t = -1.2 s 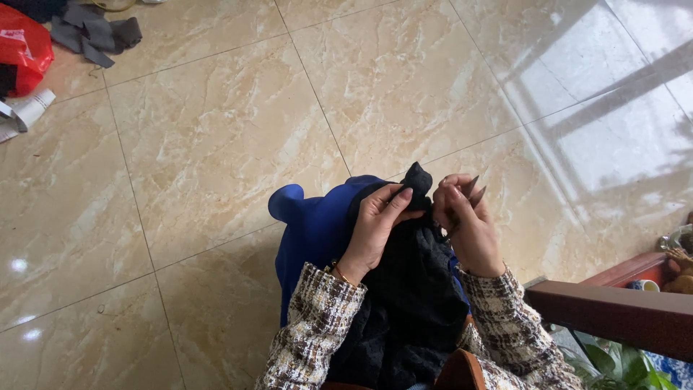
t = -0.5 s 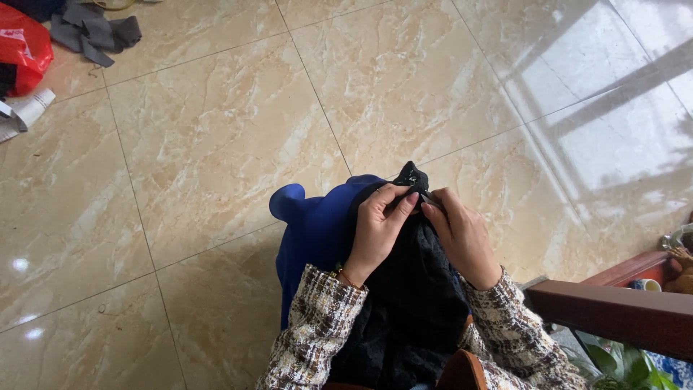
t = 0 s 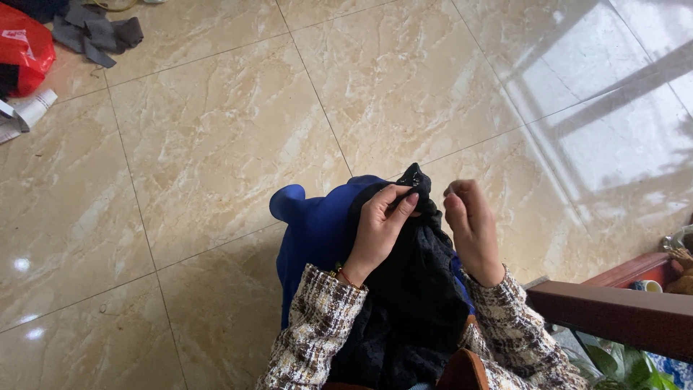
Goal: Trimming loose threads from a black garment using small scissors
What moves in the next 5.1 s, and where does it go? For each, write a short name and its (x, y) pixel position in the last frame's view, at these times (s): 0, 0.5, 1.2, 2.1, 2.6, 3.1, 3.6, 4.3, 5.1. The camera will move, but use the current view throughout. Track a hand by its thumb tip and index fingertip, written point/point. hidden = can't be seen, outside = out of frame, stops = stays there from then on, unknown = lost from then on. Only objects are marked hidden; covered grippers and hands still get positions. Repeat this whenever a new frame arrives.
black garment: (403, 287) (406, 293) (434, 277) (414, 289) (408, 297) (407, 297) (402, 290) stops
small scissors: (452, 211) (464, 218) (477, 226) (460, 221) (462, 215) (458, 215) (452, 211) (455, 210) (461, 204)
left hand: (417, 195)/(423, 194) (421, 199)/(424, 202) (432, 215)/(432, 211) (425, 218)/(411, 205) (424, 215)/(408, 198) (426, 221)/(429, 200) (406, 195)/(407, 181) (404, 189)/(396, 180) (416, 200)/(404, 178)
right hand: (450, 195)/(442, 195) (438, 217)/(443, 213) (464, 225)/(446, 220) (430, 211)/(423, 203) (422, 218)/(420, 196) (429, 212)/(433, 211) (414, 208)/(424, 199) (426, 196)/(430, 195) (436, 190)/(433, 188)

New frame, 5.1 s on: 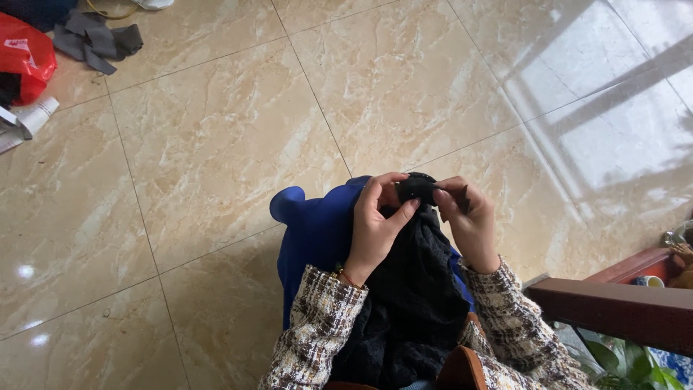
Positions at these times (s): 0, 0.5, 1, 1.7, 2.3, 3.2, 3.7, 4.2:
small scissors: (460, 204) (467, 204) (465, 206) (456, 211) (453, 209) (454, 213) (460, 214) (446, 215)
left hand: (415, 200)/(403, 179) (399, 190)/(404, 201) (410, 198)/(416, 202) (407, 193)/(414, 190) (415, 195)/(420, 194) (400, 191)/(408, 197) (404, 201)/(400, 197) (406, 206)/(384, 214)
right hand: (435, 190)/(432, 189) (451, 182)/(446, 179) (453, 188)/(450, 181) (428, 202)/(423, 199) (418, 200)/(420, 199) (426, 205)/(425, 204) (431, 206)/(429, 200) (408, 215)/(417, 196)

